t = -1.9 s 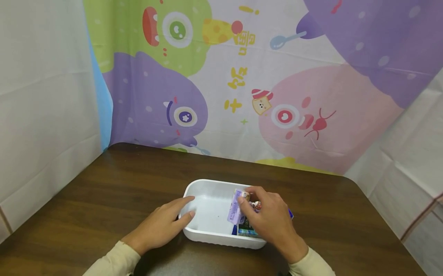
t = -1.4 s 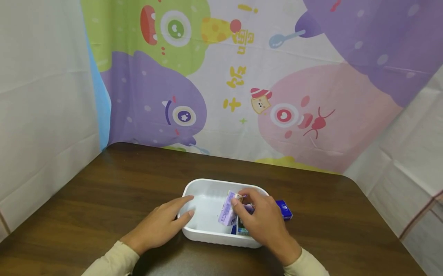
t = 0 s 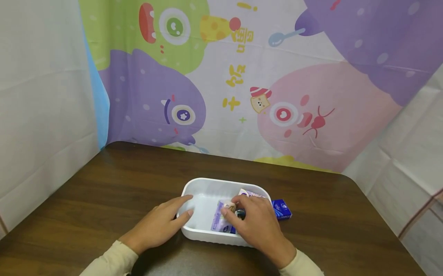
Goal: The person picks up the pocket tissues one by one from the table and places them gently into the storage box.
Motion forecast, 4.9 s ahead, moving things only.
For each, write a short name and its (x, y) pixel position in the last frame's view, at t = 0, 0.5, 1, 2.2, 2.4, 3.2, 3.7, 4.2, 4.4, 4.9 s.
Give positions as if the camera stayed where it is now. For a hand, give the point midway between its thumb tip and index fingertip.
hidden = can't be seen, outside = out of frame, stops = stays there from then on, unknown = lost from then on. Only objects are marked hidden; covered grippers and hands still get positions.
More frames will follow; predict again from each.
lavender tissue pack with yellow cartoon: (222, 216) (221, 216) (219, 213) (221, 206) stops
right hand: (225, 204) (225, 207) (227, 205) (228, 206) (228, 207) (231, 205) (236, 201) (244, 196) (246, 194) (252, 190)

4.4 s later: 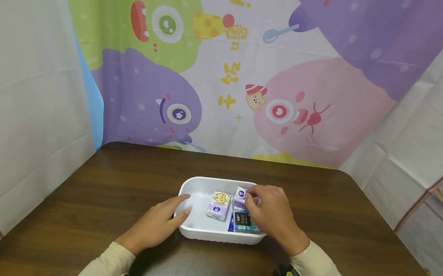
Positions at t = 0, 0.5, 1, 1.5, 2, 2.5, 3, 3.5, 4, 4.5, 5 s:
right hand: (243, 192) (249, 188) (257, 186) (261, 188) (267, 192) (269, 196) (267, 200) (267, 202) stops

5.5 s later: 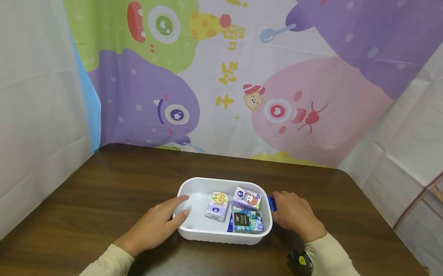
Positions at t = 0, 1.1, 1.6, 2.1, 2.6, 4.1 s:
dark blue tissue pack: (273, 205) (273, 203) (274, 201) (275, 200) (277, 197) (278, 192)
right hand: (264, 203) (263, 201) (264, 200) (267, 197) (272, 193) (274, 187)

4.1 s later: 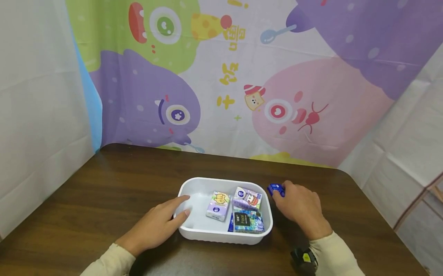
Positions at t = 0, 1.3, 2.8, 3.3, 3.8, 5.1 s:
dark blue tissue pack: (278, 192) (277, 189) (269, 190) (267, 190) (264, 191) (249, 197)
right hand: (275, 187) (273, 184) (266, 185) (263, 185) (261, 183) (245, 192)

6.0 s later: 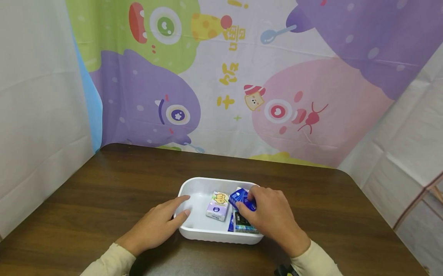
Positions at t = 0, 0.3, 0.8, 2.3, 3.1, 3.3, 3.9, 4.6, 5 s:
dark blue tissue pack: (243, 201) (243, 202) (245, 203) (231, 206) (229, 207) (228, 207) (224, 209) (225, 209) (225, 205)
right hand: (241, 201) (242, 202) (246, 204) (232, 206) (229, 208) (228, 208) (229, 210) (230, 206) (229, 204)

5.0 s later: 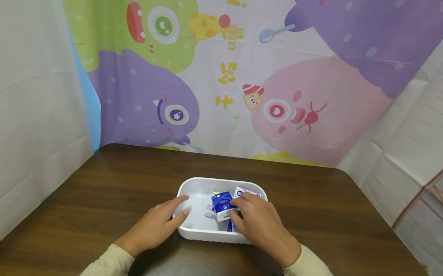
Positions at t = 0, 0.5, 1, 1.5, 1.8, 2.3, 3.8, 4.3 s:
right hand: (228, 204) (225, 202) (225, 202) (224, 203) (224, 203) (225, 203) (232, 200) (235, 198)

